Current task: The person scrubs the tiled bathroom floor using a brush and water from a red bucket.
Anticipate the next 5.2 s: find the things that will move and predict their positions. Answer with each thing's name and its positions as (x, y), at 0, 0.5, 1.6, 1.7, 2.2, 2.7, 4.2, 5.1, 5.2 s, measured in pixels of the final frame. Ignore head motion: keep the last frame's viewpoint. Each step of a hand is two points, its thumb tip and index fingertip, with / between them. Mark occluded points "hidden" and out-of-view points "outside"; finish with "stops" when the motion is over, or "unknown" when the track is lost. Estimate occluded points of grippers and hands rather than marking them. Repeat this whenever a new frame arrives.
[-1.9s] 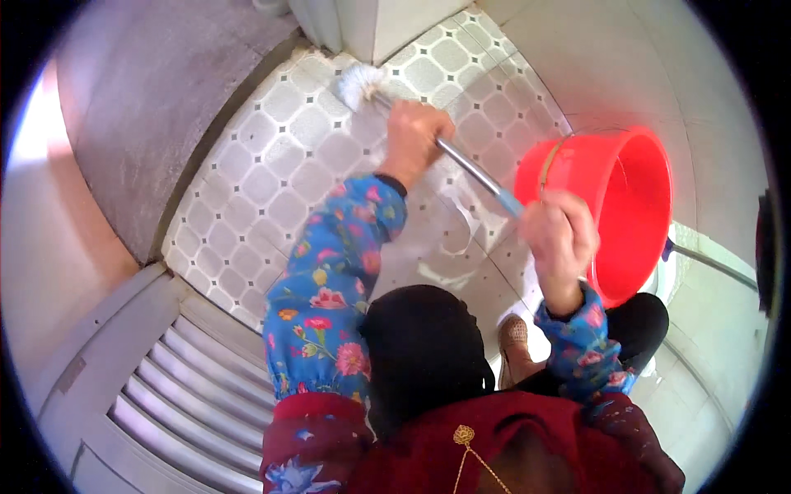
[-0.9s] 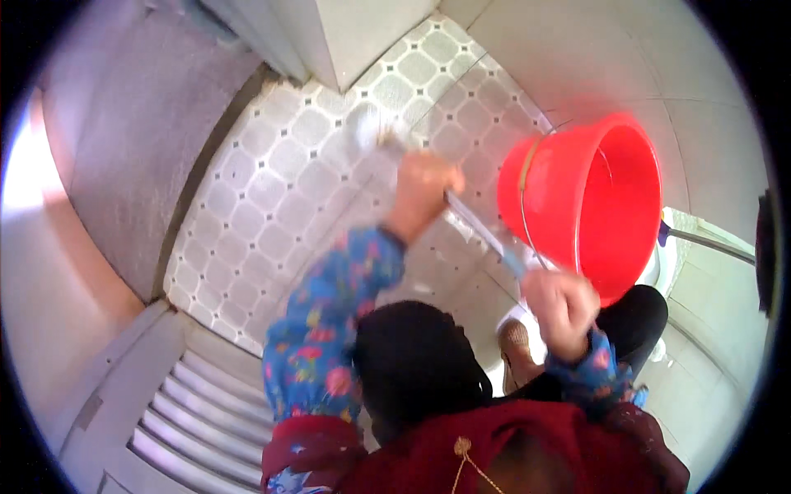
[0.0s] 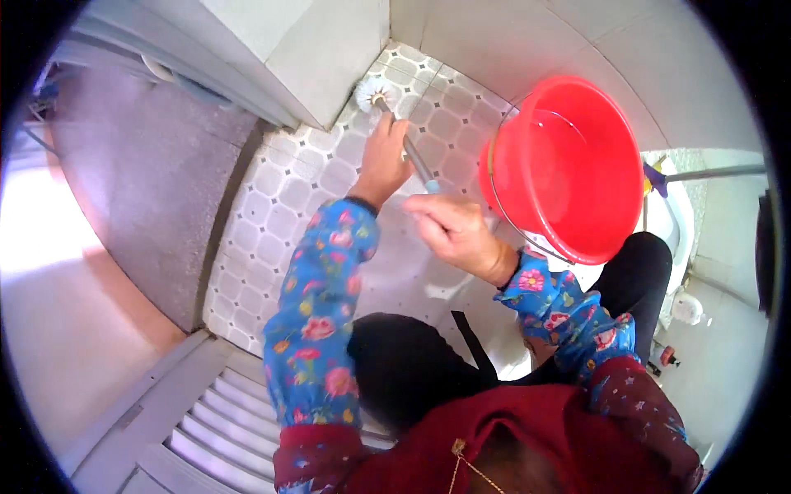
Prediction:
toilet brush with metal handle: (408, 147) (342, 142) (302, 178) (313, 156) (313, 176) (369, 147) (347, 188) (379, 222) (351, 265)
left hand: (412, 156)/(407, 132) (318, 200)/(315, 181) (235, 242)/(250, 232) (276, 221)/(276, 211) (270, 236)/(287, 249) (326, 197)/(343, 209) (302, 243)/(320, 252) (342, 288)/(358, 291) (323, 335)/(345, 339)
right hand: (415, 211)/(405, 199) (363, 141)/(349, 117) (301, 178)/(303, 181) (319, 160)/(320, 161) (319, 173)/(319, 172) (368, 146)/(367, 146) (355, 185)/(357, 183) (379, 216)/(379, 213) (361, 260)/(360, 257)

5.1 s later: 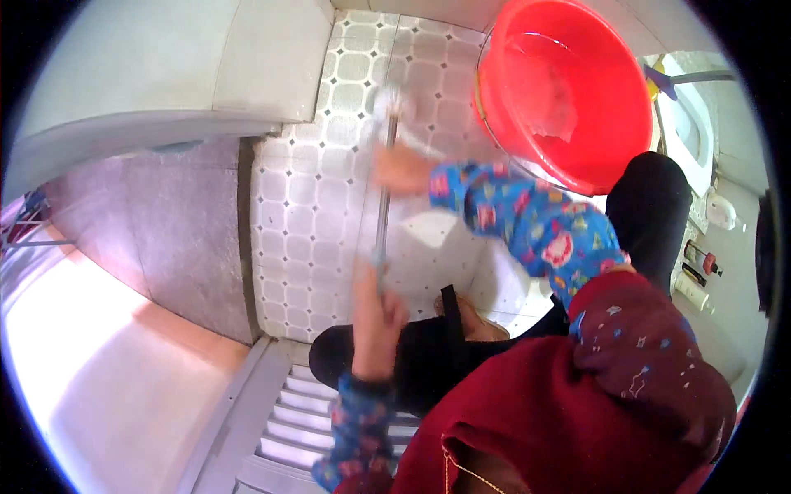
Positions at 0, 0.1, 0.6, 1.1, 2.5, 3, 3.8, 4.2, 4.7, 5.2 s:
toilet brush with metal handle: (384, 195) (371, 245) (373, 146) (371, 109) (357, 106) (389, 171) (394, 119) (395, 234) (391, 273) (433, 244)
left hand: (366, 273)/(383, 270) (362, 321)/(383, 318) (349, 213)/(360, 240) (345, 179)/(356, 195) (335, 163)/(340, 158) (349, 241)/(363, 236) (367, 176)/(357, 163) (354, 287)/(370, 290) (373, 333)/(383, 317) (501, 313)/(489, 316)
right hand: (385, 186)/(384, 183) (381, 234)/(379, 231) (382, 135)/(384, 134) (377, 104)/(377, 103) (376, 99)/(376, 95) (398, 165)/(399, 162) (395, 116)/(397, 115) (395, 212)/(397, 210) (382, 245)/(386, 243) (424, 230)/(426, 223)

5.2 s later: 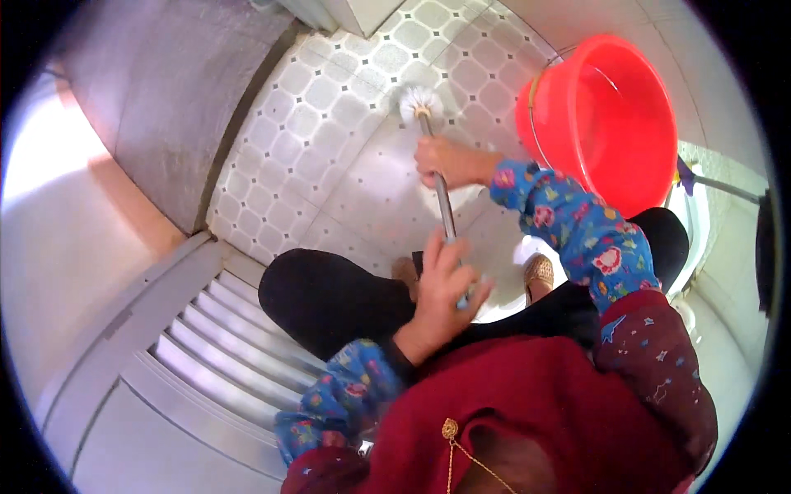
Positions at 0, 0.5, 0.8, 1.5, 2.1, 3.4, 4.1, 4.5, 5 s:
toilet brush with metal handle: (441, 191) (458, 168) (481, 161) (465, 154) (435, 127) (426, 126) (415, 140) (424, 178) (417, 206)
left hand: (485, 284)/(474, 280) (527, 271)/(523, 235) (485, 189)/(471, 170) (486, 167)/(479, 165) (269, 95)/(243, 90) (485, 183)/(472, 166) (521, 184)/(510, 161) (537, 231)/(529, 185) (517, 310)/(476, 263)
right hand: (431, 181)/(436, 176) (481, 173)/(467, 187) (508, 184)/(497, 176) (509, 201)/(500, 176) (483, 147)/(469, 126) (457, 150)/(449, 135) (454, 163)/(445, 144) (468, 187)/(455, 168) (463, 220)/(451, 201)

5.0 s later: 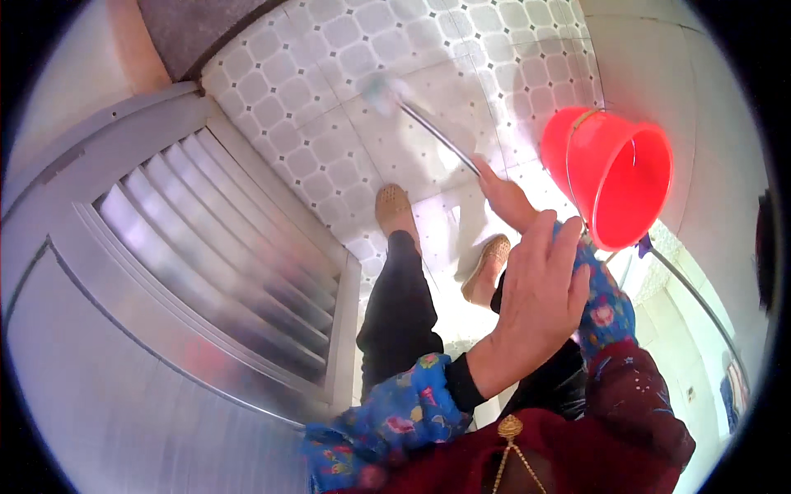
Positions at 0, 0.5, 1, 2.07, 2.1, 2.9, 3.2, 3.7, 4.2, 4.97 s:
toilet brush with metal handle: (445, 142) (440, 155) (451, 171) (452, 175) (448, 164) (443, 247) (407, 242) (448, 211) (492, 203) (493, 169)
left hand: (579, 269)/(574, 222) (474, 259)/(477, 255) (473, 250)/(484, 243) (479, 277)/(496, 277) (475, 270)/(493, 269) (462, 310)/(486, 302) (445, 314)/(462, 306) (465, 307)/(480, 304) (497, 287)/(492, 280) (503, 268)/(502, 260)
right hand: (482, 176)/(477, 155) (455, 185)/(452, 171) (446, 192)/(442, 170) (461, 216)/(466, 188) (454, 203)/(458, 174) (438, 262)/(439, 234) (409, 255)/(411, 230) (439, 242)/(447, 214) (489, 227)/(502, 204) (491, 198)/(502, 175)

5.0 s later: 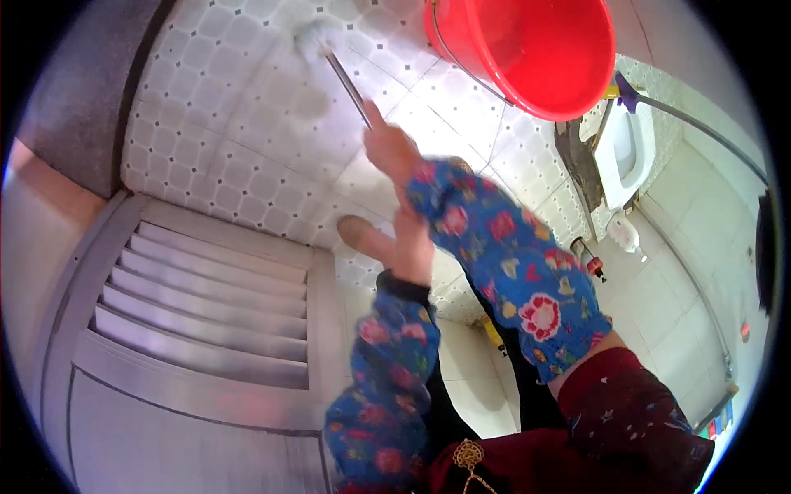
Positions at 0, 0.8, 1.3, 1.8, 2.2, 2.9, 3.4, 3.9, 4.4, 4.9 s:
toilet brush with metal handle: (365, 114) (430, 174) (457, 192) (449, 180) (452, 166) (409, 240) (404, 241) (401, 220) (434, 217) (459, 216)
left hand: (429, 202)/(434, 192) (468, 252)/(454, 235) (452, 252)/(456, 256) (445, 243)/(452, 258) (437, 228)/(446, 254) (424, 296)/(437, 299) (423, 292)/(443, 297) (419, 278)/(425, 283) (445, 273)/(443, 279) (464, 291)/(462, 285)
right hand: (381, 140)/(384, 111) (427, 190)/(429, 162) (445, 212)/(448, 205) (435, 186)/(439, 167) (440, 192)/(443, 188) (396, 241)/(402, 222) (394, 234)/(402, 220) (391, 209)/(398, 195) (426, 204)/(431, 200) (450, 222)/(454, 210)

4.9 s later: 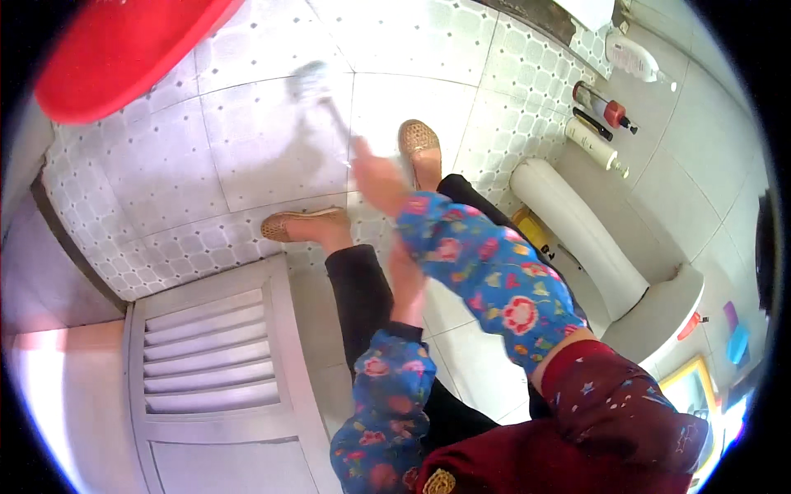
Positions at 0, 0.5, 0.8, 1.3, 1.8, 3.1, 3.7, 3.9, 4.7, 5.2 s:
toilet brush with metal handle: (357, 153) (337, 163) (466, 167) (370, 166) (421, 139) (480, 122) (470, 147) (483, 96) (449, 198) (473, 153)
left hand: (412, 238)/(411, 229) (393, 245)/(394, 238) (451, 232)/(448, 230) (421, 239)/(427, 234) (426, 220)/(436, 240) (485, 195)/(489, 213) (478, 210)/(485, 227) (483, 163)/(486, 183) (447, 246)/(434, 261) (285, 136)/(287, 129)
right hand: (353, 166)/(352, 148) (343, 168)/(346, 159) (452, 156)/(454, 151) (374, 160)/(379, 142) (421, 141)/(426, 131) (473, 120)/(478, 114) (458, 135)/(474, 138) (471, 93)/(475, 91) (425, 151)/(426, 135) (474, 149)/(467, 142)

